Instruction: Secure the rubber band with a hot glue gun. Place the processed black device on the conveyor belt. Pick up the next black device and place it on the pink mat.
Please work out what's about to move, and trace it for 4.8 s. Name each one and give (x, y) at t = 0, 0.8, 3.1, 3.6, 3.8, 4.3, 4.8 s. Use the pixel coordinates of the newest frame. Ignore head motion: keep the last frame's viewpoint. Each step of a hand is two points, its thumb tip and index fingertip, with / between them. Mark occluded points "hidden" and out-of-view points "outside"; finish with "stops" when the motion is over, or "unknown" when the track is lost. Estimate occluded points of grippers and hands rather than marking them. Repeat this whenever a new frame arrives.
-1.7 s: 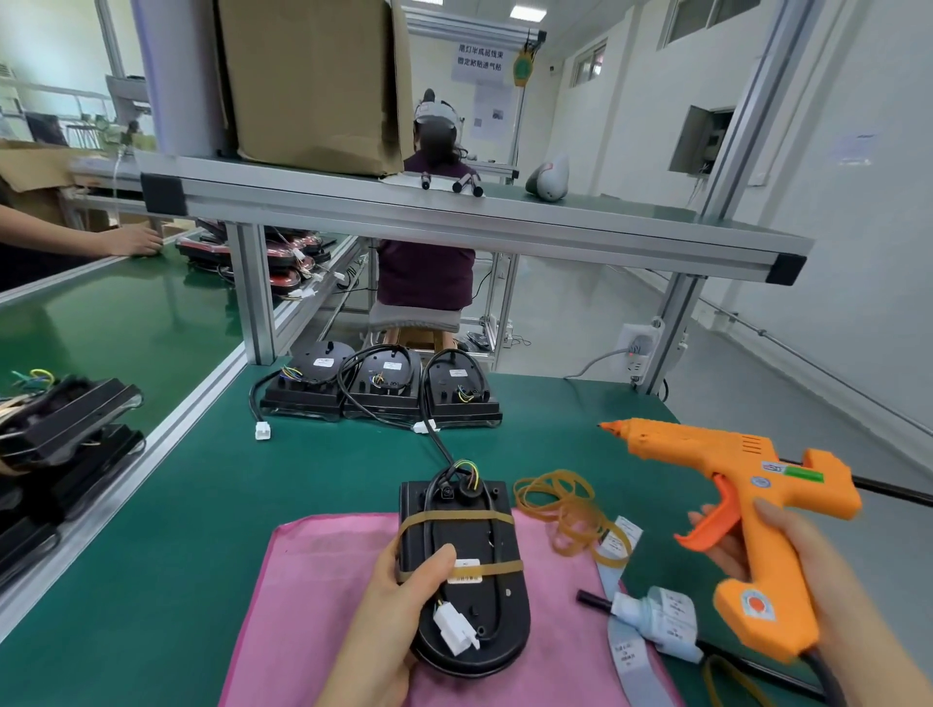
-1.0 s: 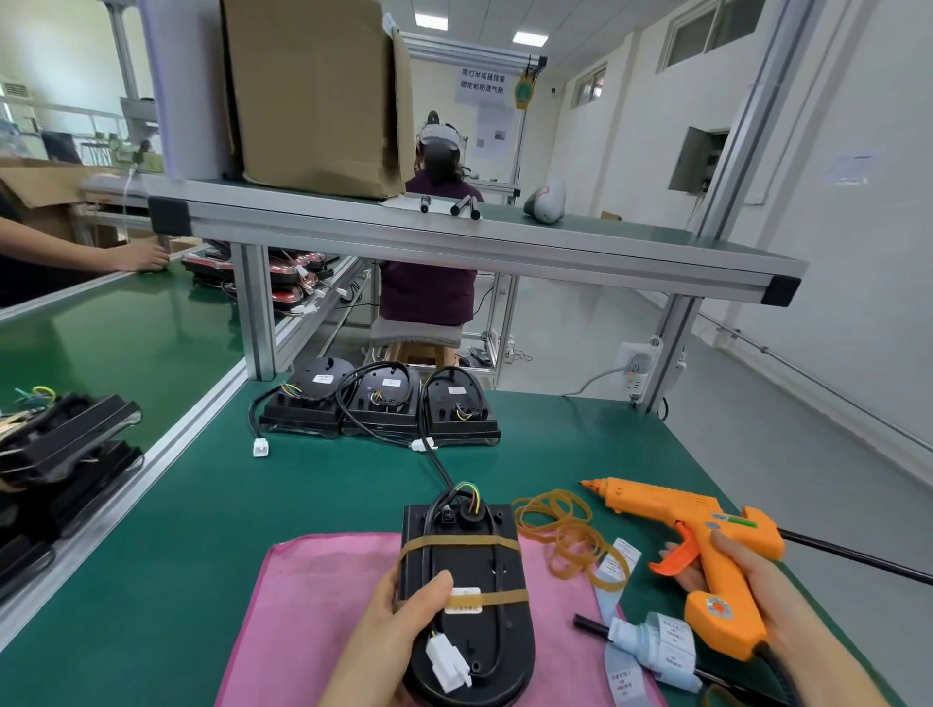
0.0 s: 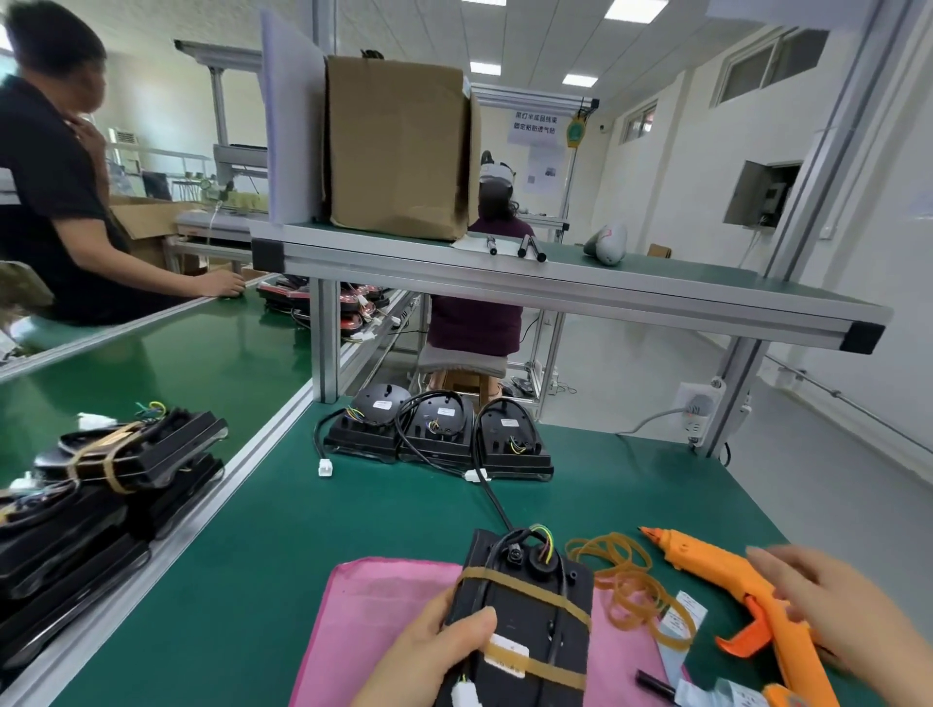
black device with two rubber bands: (520, 630) (413, 564) hidden hidden hidden hidden hidden
left hand: (513, 629)/(509, 586) (307, 577)/(374, 576) unknown
right hand: (743, 552)/(748, 568) (448, 504)/(428, 485) unknown

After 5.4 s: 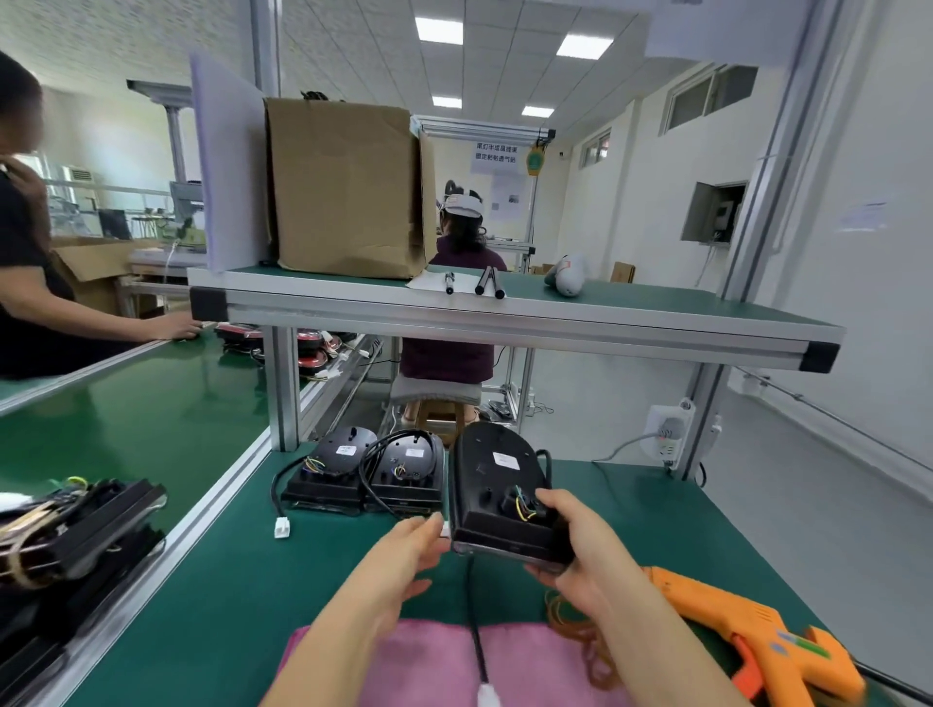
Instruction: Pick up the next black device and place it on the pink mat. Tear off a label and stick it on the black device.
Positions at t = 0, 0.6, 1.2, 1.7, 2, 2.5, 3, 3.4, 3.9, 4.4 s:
black device with cable: (504, 493) (428, 667) outside outside outside outside outside outside outside outside
left hand: (440, 513)/(444, 521) (403, 645)/(414, 635) (414, 706)/(432, 692) outside/(425, 688) outside/(419, 688) (408, 694)/(420, 663) outside/(542, 692) outside outside outside
right hand: (529, 494)/(528, 509) (459, 691)/(460, 675) outside outside/(510, 704) outside outside (585, 700)/(583, 696) outside outside outside

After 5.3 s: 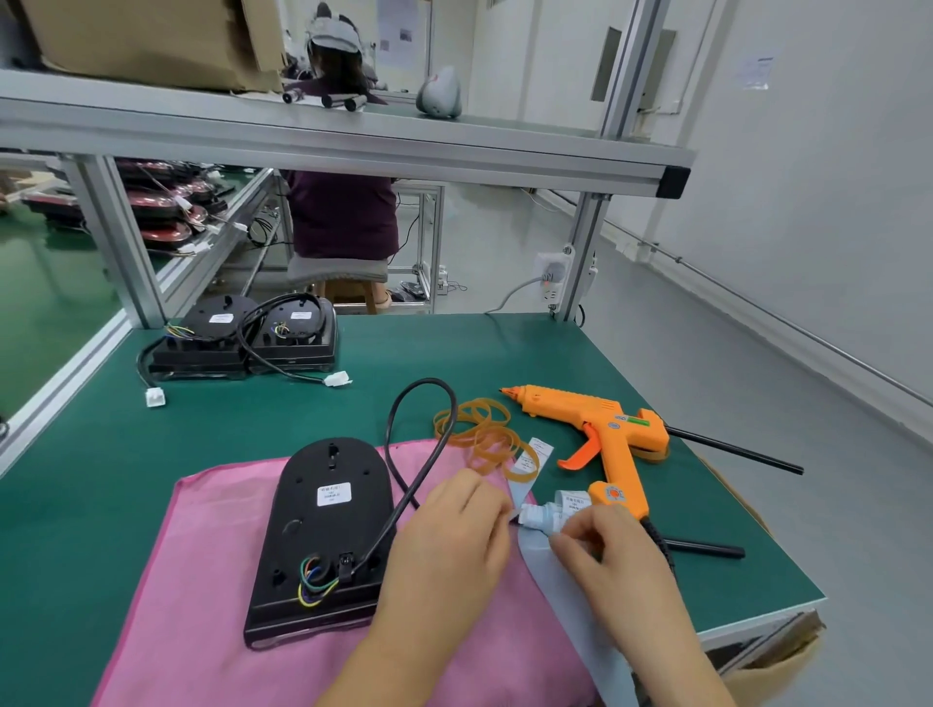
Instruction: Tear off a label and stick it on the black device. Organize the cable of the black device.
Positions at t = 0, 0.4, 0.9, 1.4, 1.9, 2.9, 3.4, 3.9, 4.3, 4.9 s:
black device with cable: (327, 536) (327, 536) (327, 536) (327, 536) (327, 536) (327, 536) (327, 536) (331, 534) (334, 524) (355, 512)
small white label: hidden (436, 552) (359, 498) (336, 483) (341, 492) (345, 495) (347, 494) (338, 494) (351, 484) (380, 476)
left hand: (498, 510)/(496, 527) (438, 549)/(444, 565) (345, 472)/(349, 485) (320, 466)/(299, 484) (330, 474)/(312, 493) (328, 472)/(317, 480) (345, 467)/(306, 464) (287, 510)/(280, 530) (308, 503)/(304, 493) (324, 516)/(325, 474)
right hand: (553, 530)/(564, 545) (455, 547)/(467, 571) (363, 501)/(373, 510) (332, 468)/(351, 474) (344, 481)/(365, 479) (346, 478)/(362, 470) (340, 453)/(355, 452) (418, 532)/(403, 521) (399, 545)/(378, 531) (394, 460)/(387, 420)

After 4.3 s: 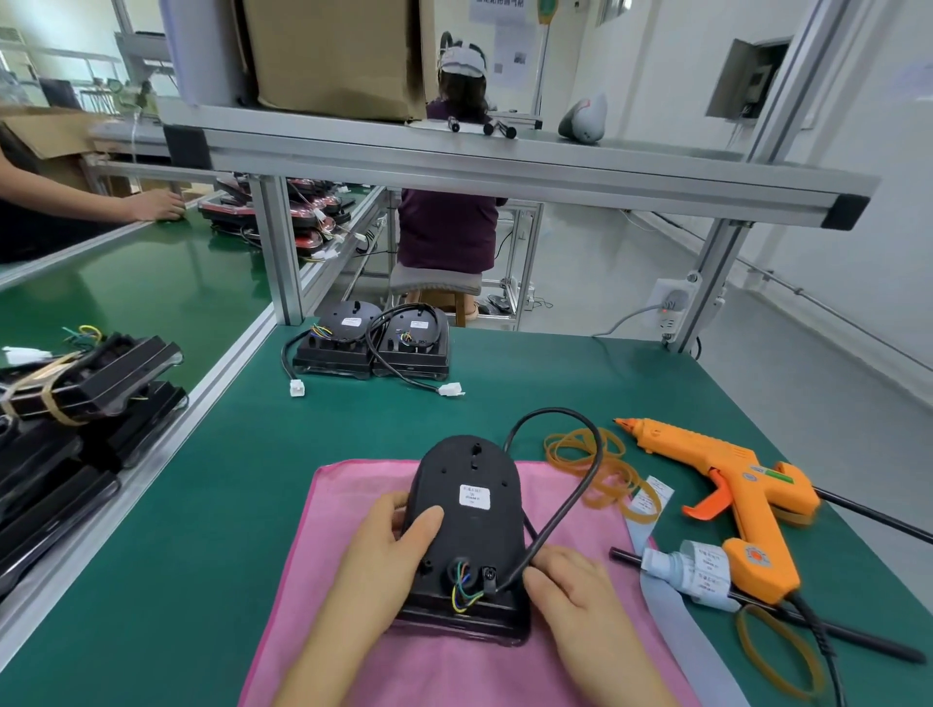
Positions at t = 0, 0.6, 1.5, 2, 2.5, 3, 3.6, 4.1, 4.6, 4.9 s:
black device with cable: (466, 536) (500, 531) (513, 528) (534, 518) (540, 505) (512, 454) (496, 451) (487, 446) (450, 385) (445, 369)
small white label: (474, 497) (510, 496) (522, 486) (543, 478) (550, 464) (522, 415) (507, 410) (498, 407) (455, 356) (448, 340)
left hand: (436, 509)/(431, 500) (461, 527)/(457, 485) (526, 393)/(547, 386) (556, 353)/(556, 351) (506, 367)/(495, 373) (506, 380)/(485, 413) (492, 416)/(461, 388) (475, 421)/(479, 407) (432, 370)/(441, 365) (424, 353)/(436, 350)
right hand: (522, 568)/(499, 550) (527, 483)/(527, 442) (524, 475)/(509, 462) (549, 469)/(530, 460) (566, 456)/(541, 453) (539, 404)/(517, 409) (523, 402)/(505, 401) (510, 393)/(495, 396) (503, 448)/(490, 425) (449, 494)/(418, 475)

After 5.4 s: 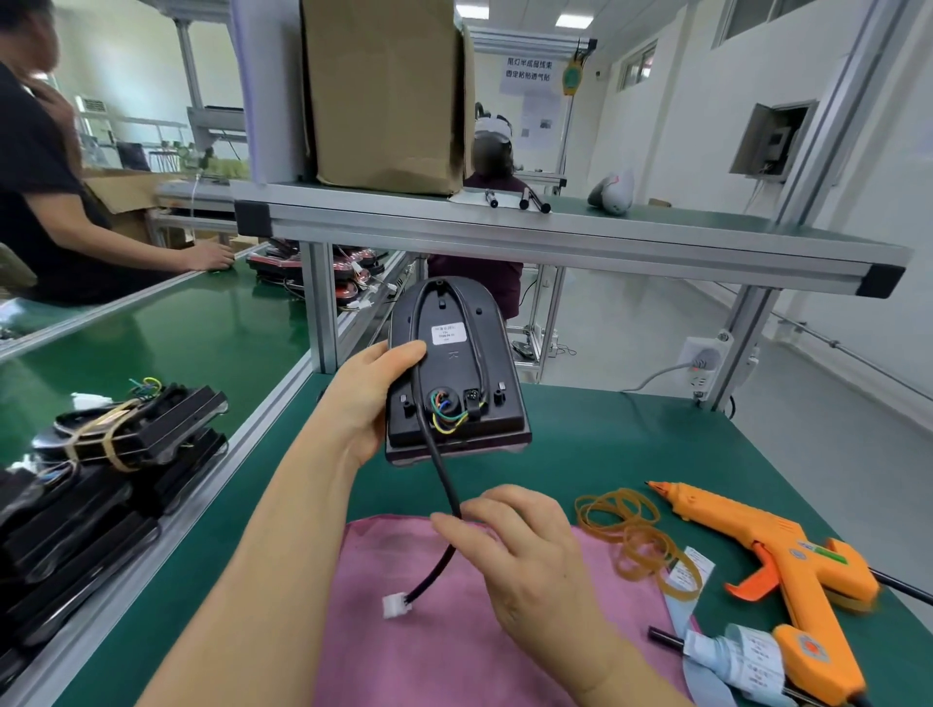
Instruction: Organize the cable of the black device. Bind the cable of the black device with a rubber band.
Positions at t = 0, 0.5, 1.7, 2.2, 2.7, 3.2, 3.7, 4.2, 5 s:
black device with cable: (453, 369) (445, 355) (528, 527) (554, 583) (558, 612) (580, 620) (601, 612) (563, 609) (554, 623)
small white label: (449, 334) (439, 321) (534, 491) (557, 545) (553, 592) (583, 610) (605, 608) (561, 599) (548, 614)
tan rubber band: hidden hidden hidden hidden hidden hidden (622, 502) (575, 494) (531, 476)
left hand: (424, 348)/(432, 352) (415, 340)/(422, 334) (510, 526)/(501, 460) (552, 495)/(505, 414) (594, 512)/(587, 507) (586, 494)/(597, 499) (599, 509)/(595, 518) (562, 496)/(554, 498) (535, 402)/(525, 432)
right hand: (484, 521)/(443, 511) (499, 513)/(483, 477) (563, 478)/(593, 412) (577, 528)/(570, 488) (570, 587)/(569, 527) (588, 607)/(587, 562) (623, 602)/(604, 554) (577, 589)/(553, 515) (560, 610)/(544, 573)

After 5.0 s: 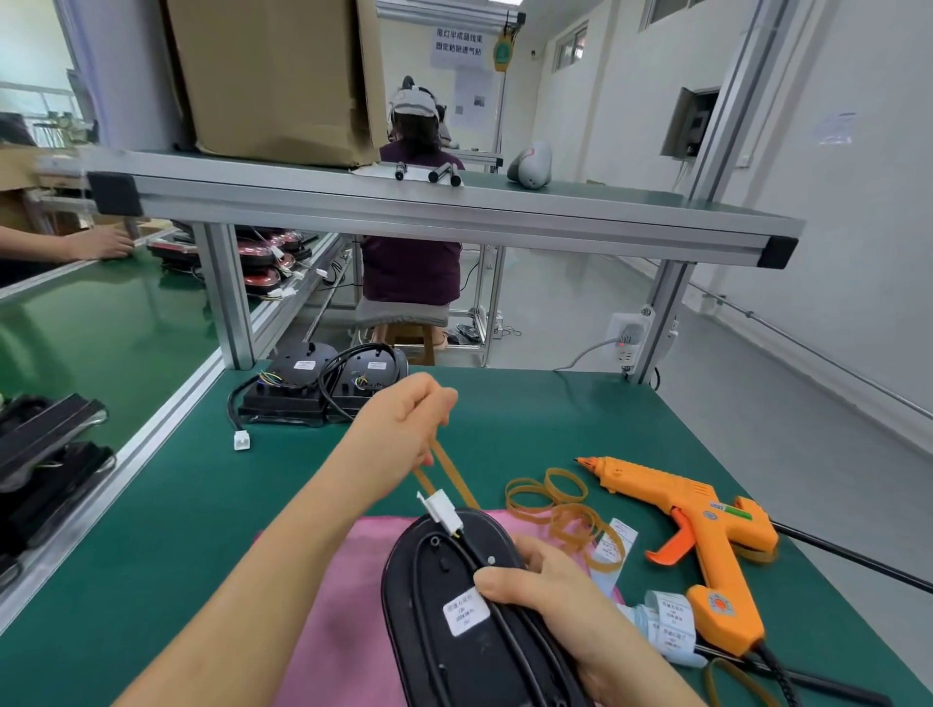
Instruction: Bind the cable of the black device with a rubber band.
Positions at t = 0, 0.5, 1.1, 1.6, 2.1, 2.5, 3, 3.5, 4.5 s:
black device with cable: (472, 620) (482, 618) (490, 598) (483, 595) (502, 569) (494, 577) (492, 582) (482, 580) (467, 576)
small white label: (466, 611) (474, 599) (487, 569) (473, 561) (509, 529) (498, 537) (498, 552) (483, 553) (455, 539)
tan rubber band: (445, 469) (453, 477) (462, 485) (485, 500) (522, 522) (517, 522) (491, 531) (487, 536) (460, 522)
left hand: (448, 390)/(437, 423) (528, 485)/(515, 497) (404, 477)/(401, 506) (456, 525)/(425, 546) (482, 540)/(448, 561) (471, 544)/(458, 546) (479, 534)/(452, 464) (465, 532)/(431, 470) (436, 522)/(417, 472)
right hand: (475, 608)/(466, 566) (477, 588)/(471, 577) (490, 575)/(491, 541) (480, 548)/(487, 521) (518, 511)/(520, 516) (512, 524)/(512, 511) (536, 505)/(518, 524) (558, 495)/(535, 476) (514, 485)/(507, 458)

